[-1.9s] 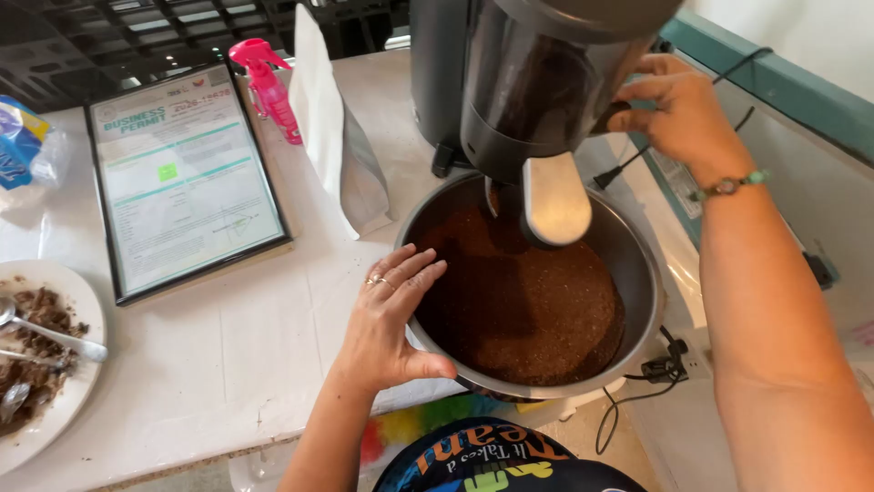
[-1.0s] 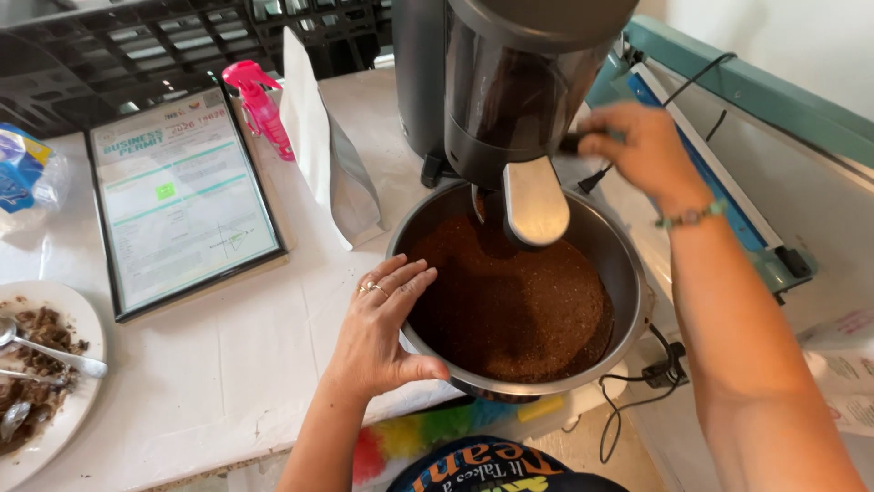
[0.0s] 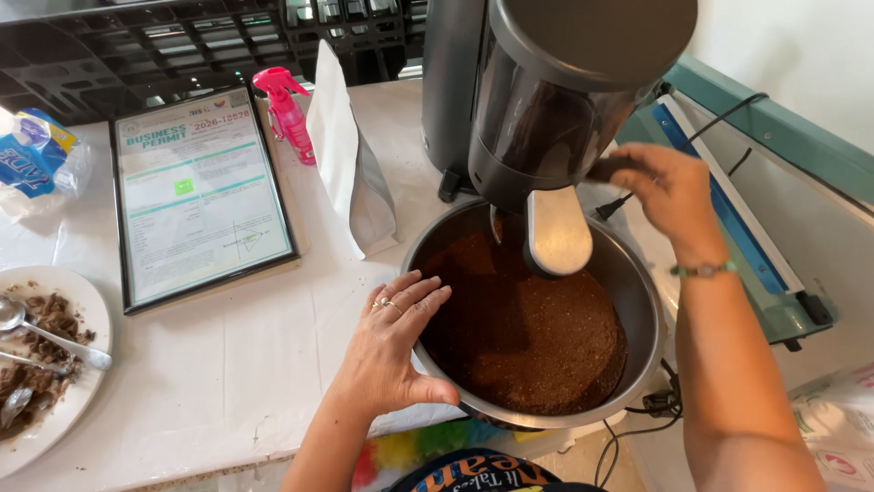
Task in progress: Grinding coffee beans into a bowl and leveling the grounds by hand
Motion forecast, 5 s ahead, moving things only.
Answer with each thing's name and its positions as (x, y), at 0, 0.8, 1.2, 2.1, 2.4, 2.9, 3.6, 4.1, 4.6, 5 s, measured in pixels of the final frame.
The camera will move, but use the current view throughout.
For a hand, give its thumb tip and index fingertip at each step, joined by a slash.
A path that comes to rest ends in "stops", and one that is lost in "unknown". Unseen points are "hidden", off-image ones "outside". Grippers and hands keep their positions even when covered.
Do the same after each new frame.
left hand: (455, 401)/(449, 291) (456, 400)/(449, 287) (457, 398)/(447, 287) (413, 288)/(417, 241) (416, 271)/(425, 229) (429, 317)/(410, 250) (446, 394)/(393, 283) (447, 398)/(394, 283) (440, 376)/(394, 285) (371, 334)/(319, 264)
right hand: (617, 172)/(611, 156) (620, 157)/(616, 142) (609, 174)/(611, 154) (686, 259)/(683, 210) (680, 294)/(636, 265) (634, 242)/(602, 226) (530, 275)/(528, 216) (537, 332)/(519, 279) (576, 304)/(586, 312) (622, 330)/(657, 239)

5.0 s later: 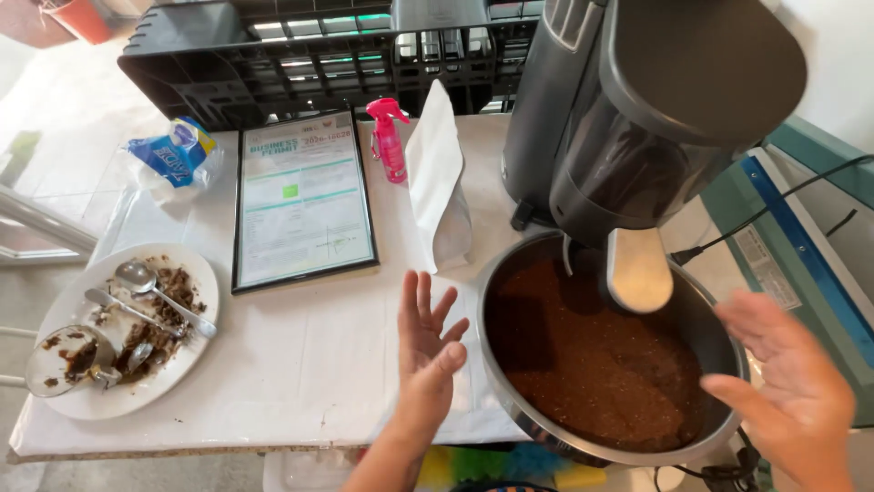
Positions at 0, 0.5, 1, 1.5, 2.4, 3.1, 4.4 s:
left hand: (456, 345)/(410, 276) (420, 328)/(447, 278) (457, 345)/(477, 300) (549, 364)/(484, 278) (562, 374)/(531, 303) (568, 387)/(475, 233) (542, 307)/(574, 261)
right hand: (702, 381)/(748, 294) (806, 390)/(772, 284) (847, 347)/(789, 267) (770, 309)/(765, 222) (696, 361)/(689, 306) (762, 382)/(799, 268) (800, 355)/(830, 253)

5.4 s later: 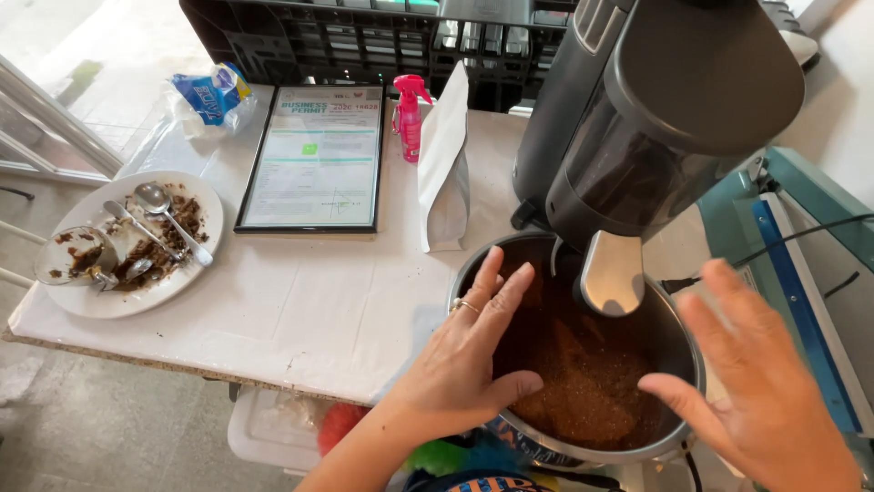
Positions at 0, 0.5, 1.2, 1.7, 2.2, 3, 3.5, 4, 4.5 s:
left hand: (535, 378)/(527, 270) (536, 385)/(523, 283) (525, 369)/(515, 281) (524, 359)/(514, 284) (516, 338)/(500, 263) (515, 333)/(492, 246) (526, 365)/(519, 283) stops
right hand: (652, 395)/(685, 296) (658, 385)/(698, 299) (658, 373)/(719, 291) (702, 246)/(733, 189) (676, 223)/(684, 189) (733, 347)/(809, 251) (684, 299)/(723, 223) (683, 233)/(701, 174) (685, 216)/(676, 203)

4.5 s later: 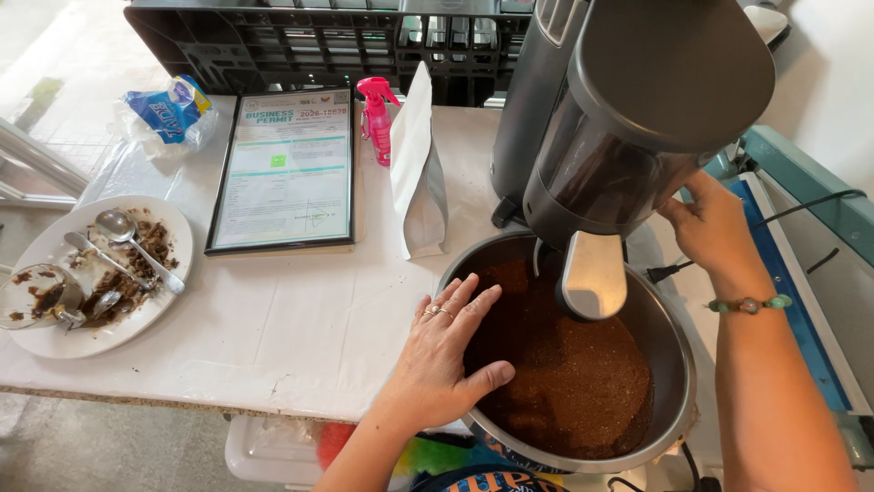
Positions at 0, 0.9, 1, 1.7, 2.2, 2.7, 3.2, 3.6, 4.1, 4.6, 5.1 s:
black grinder dosing lever: hidden (669, 217) (669, 217) (669, 214) (669, 216) (663, 229) (657, 243) (667, 218) (670, 203) (656, 255) hidden
left hand: (510, 365)/(497, 289) (511, 367)/(499, 293) (511, 368)/(500, 293) (508, 370)/(496, 295) (504, 365)/(486, 287) (501, 360)/(482, 288) (498, 359)/(483, 290) (500, 359)/(484, 290) (474, 404)/(478, 305) (457, 420)/(476, 322) (457, 416)/(478, 323)
right hand: (663, 200)/(653, 188) (672, 220)/(679, 201) (673, 220)/(678, 200) (670, 217)/(671, 209) (666, 215)/(669, 211) (695, 196)/(674, 200) (667, 251)/(677, 236) (672, 217)/(679, 200) (682, 201)/(669, 189) (667, 267)/(675, 249) (670, 192)/(661, 193)

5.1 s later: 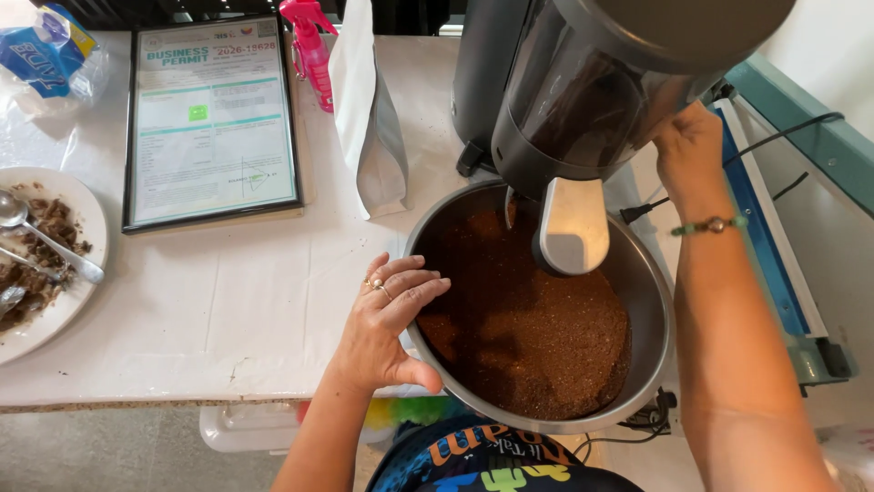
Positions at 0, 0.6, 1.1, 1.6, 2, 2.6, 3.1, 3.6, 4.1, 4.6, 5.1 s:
black grinder dosing lever: hidden hidden (632, 198) (639, 181) (646, 166) (632, 195) (634, 192) (636, 188) (642, 172) (648, 156) (649, 163)
right hand: (645, 125)/(636, 126) (650, 124)/(648, 134) (641, 213)/(656, 187) (640, 122)/(634, 122) (659, 172)/(660, 152) (641, 205)/(653, 184) (639, 123)/(639, 130) (649, 197)/(661, 179) (644, 121)/(643, 122) (660, 157)/(662, 144) (660, 170)/(661, 145)

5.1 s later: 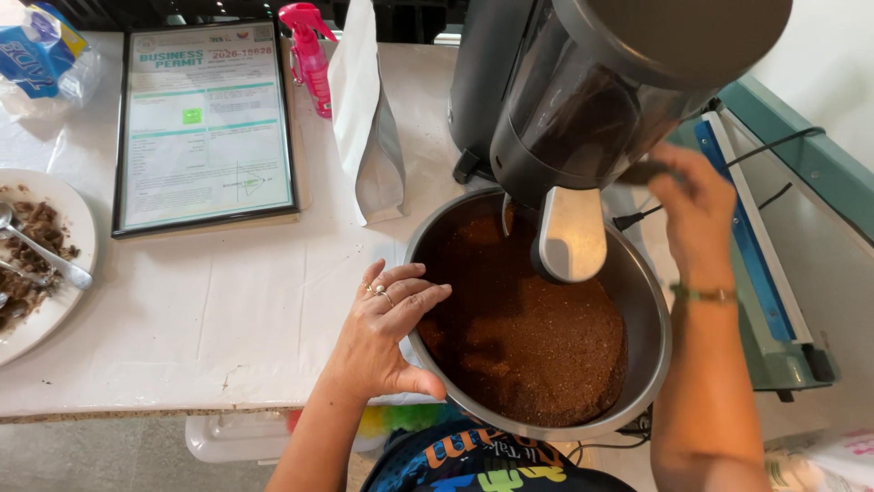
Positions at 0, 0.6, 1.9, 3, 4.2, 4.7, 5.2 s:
metal bowl of coffee grounds: (538, 313) (539, 313) (534, 309) (539, 313) (529, 308) (522, 313) (511, 299)
left hand: (438, 399)/(449, 292) (439, 399)/(450, 292) (502, 319)/(492, 200) (454, 275)/(484, 277) (427, 302)/(463, 257) (399, 297)/(436, 278) (397, 285)/(432, 272)
right hand: (652, 181)/(654, 156) (643, 121)/(632, 133) (640, 269)/(629, 228) (667, 275)/(674, 256) (621, 341)/(622, 315) (576, 379)/(592, 349) (584, 368)/(599, 327)

